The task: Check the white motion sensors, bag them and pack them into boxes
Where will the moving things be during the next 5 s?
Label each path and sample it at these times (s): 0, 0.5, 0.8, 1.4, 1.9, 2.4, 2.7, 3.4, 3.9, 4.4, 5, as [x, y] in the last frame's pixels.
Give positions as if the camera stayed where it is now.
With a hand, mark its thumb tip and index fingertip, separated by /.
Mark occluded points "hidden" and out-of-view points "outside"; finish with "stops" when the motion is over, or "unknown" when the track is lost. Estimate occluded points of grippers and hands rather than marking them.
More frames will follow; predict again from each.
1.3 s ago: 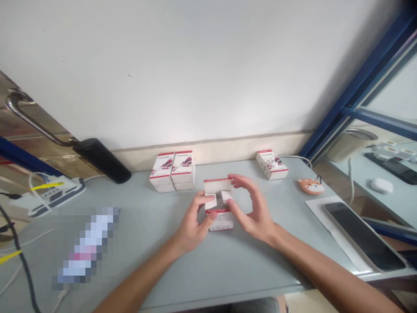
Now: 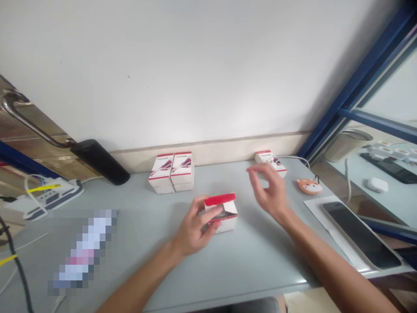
small white mounting bracket: [276, 165] [276, 166] [252, 172] [220, 215] [213, 219] [216, 211] stops
left hand: [215, 221]/[222, 210] [213, 219]/[204, 208] [216, 222]/[211, 209] [221, 230]/[220, 211] [223, 233]/[222, 211] [217, 224]/[218, 211] [216, 224]/[217, 215] [216, 225]/[215, 219] [217, 225]/[217, 221] [218, 223]/[217, 218] [217, 222]/[217, 216]
right hand: [253, 174]/[247, 173] [270, 164]/[271, 165] [260, 178]/[261, 178] [241, 217]/[232, 223] [230, 215]/[230, 220] [235, 207]/[223, 202] [275, 159]/[277, 150] [272, 169]/[265, 162] [234, 213]/[224, 211] [234, 206]/[229, 207] [235, 201]/[230, 204]

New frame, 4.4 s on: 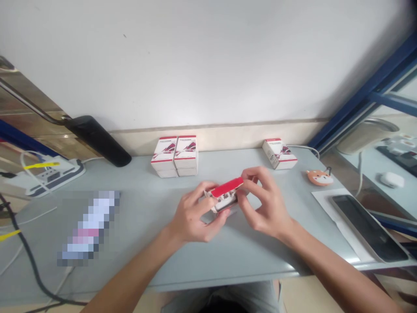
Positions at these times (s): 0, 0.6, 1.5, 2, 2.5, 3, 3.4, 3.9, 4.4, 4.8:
red and white cardboard box: [227, 197] [226, 196] [223, 196] [224, 198] [223, 196] [210, 185] [188, 152] [160, 142] stops
left hand: [223, 210]/[223, 204] [223, 209]/[223, 202] [221, 205]/[217, 171] [217, 201]/[208, 191] [215, 196]/[219, 188] [186, 172]/[187, 171] [153, 159]/[159, 146] [150, 160]/[151, 150] [157, 157]/[149, 151] [159, 156]/[148, 149]
right hand: [242, 193]/[237, 193] [243, 188]/[238, 190] [236, 190]/[233, 181] [234, 197]/[229, 191] [233, 195]/[225, 192] [222, 206]/[218, 175] [203, 175]/[192, 161] [166, 170]/[147, 161] [281, 151]/[287, 140] [268, 155]/[274, 143]

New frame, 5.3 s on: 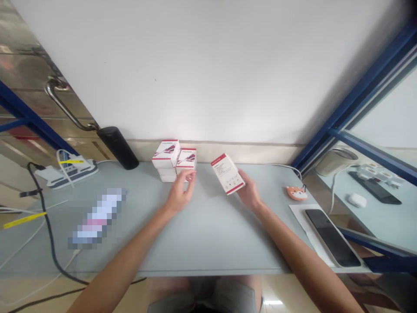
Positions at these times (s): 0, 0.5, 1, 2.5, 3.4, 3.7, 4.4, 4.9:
red and white cardboard box: [227, 174] [207, 188] [214, 193] [206, 205] [221, 200] [225, 195] [217, 186] [209, 186]
white motion sensor: hidden hidden hidden hidden hidden hidden [259, 163] [216, 195]
clear plastic bag: hidden hidden hidden hidden hidden hidden [252, 170] [218, 196]
left hand: [195, 180]/[193, 172] [210, 197]/[203, 178] [216, 205]/[209, 181] [215, 204]/[213, 195] [213, 205]/[219, 186] [213, 203]/[222, 187] [203, 187]/[207, 179] [217, 198]/[220, 188]
right hand: [239, 170]/[230, 171] [217, 197]/[216, 181] [224, 199]/[221, 190] [224, 200]/[222, 192] [234, 181]/[234, 183] [239, 180]/[237, 182] [272, 158]/[269, 164] [234, 175]/[231, 181]

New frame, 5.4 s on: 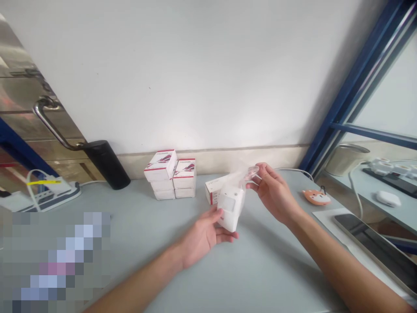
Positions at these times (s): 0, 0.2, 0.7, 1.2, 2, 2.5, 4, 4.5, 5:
white motion sensor: [229, 209] [227, 211] [224, 211] [220, 209] [226, 212] [232, 218] [220, 217] [219, 217] [199, 199]
clear plastic bag: [238, 183] [247, 166] [213, 183] [213, 183] [213, 183] [213, 183] [213, 183] [213, 183] [217, 179]
left hand: [224, 207]/[233, 208] [229, 216]/[227, 202] [226, 214]/[225, 198] [214, 204]/[224, 199] [219, 204]/[230, 213] [225, 208]/[235, 226] [213, 208]/[225, 205] [213, 208]/[224, 208] [191, 194]/[205, 193]
right hand: [260, 165]/[257, 173] [274, 162]/[268, 164] [239, 187]/[231, 171] [234, 185]/[233, 203] [262, 163]/[255, 171] [297, 153]/[290, 160] [244, 183]/[253, 190] [233, 195]/[243, 207] [221, 175]/[212, 173]

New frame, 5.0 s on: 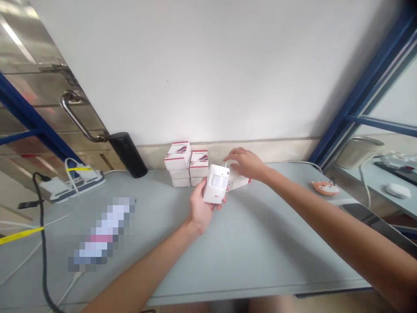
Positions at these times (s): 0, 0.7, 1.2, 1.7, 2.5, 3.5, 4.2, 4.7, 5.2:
white motion sensor: [216, 184] [224, 191] [229, 195] [225, 193] [225, 190] [224, 189] [231, 190] [236, 186] [235, 187]
clear plastic bag: [233, 167] [252, 155] [246, 167] [246, 163] [243, 164] [242, 163] [243, 163] [240, 169] [239, 179]
left hand: [209, 179]/[221, 179] [218, 184]/[230, 187] [222, 187]/[234, 192] [218, 186]/[229, 187] [218, 182]/[231, 183] [217, 180]/[219, 173] [225, 184]/[227, 180] [233, 193]/[227, 176] [236, 198]/[231, 180]
right hand: [233, 165]/[224, 163] [260, 152]/[259, 156] [257, 158]/[257, 163] [253, 160]/[253, 164] [242, 169]/[233, 178] [238, 182]/[231, 183] [242, 190]/[233, 187] [240, 194]/[236, 189] [238, 202]/[231, 192]

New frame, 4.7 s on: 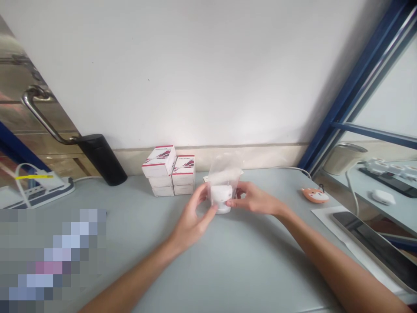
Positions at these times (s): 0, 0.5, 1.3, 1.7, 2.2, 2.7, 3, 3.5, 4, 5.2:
white motion sensor: [222, 197] [221, 198] [217, 198] [200, 187] [206, 189] [212, 185] [208, 189] [210, 192] [215, 190] [209, 186]
clear plastic bag: [225, 178] [224, 189] [217, 195] [203, 188] [204, 189] [210, 186] [208, 189] [210, 192] [214, 192] [206, 186]
left hand: [218, 205]/[212, 185] [222, 211]/[217, 190] [223, 208]/[215, 194] [200, 182]/[202, 177] [204, 188]/[206, 181] [211, 195]/[188, 168] [211, 202]/[201, 184] [207, 189]/[212, 194] [199, 188]/[213, 179] [198, 187]/[201, 191]
right hand: [225, 206]/[223, 200] [224, 215]/[217, 203] [221, 219]/[215, 209] [227, 187]/[224, 178] [218, 193]/[221, 187] [234, 189]/[238, 183] [229, 185]/[235, 188] [231, 180]/[234, 185] [230, 177]/[229, 183] [222, 192]/[219, 186]

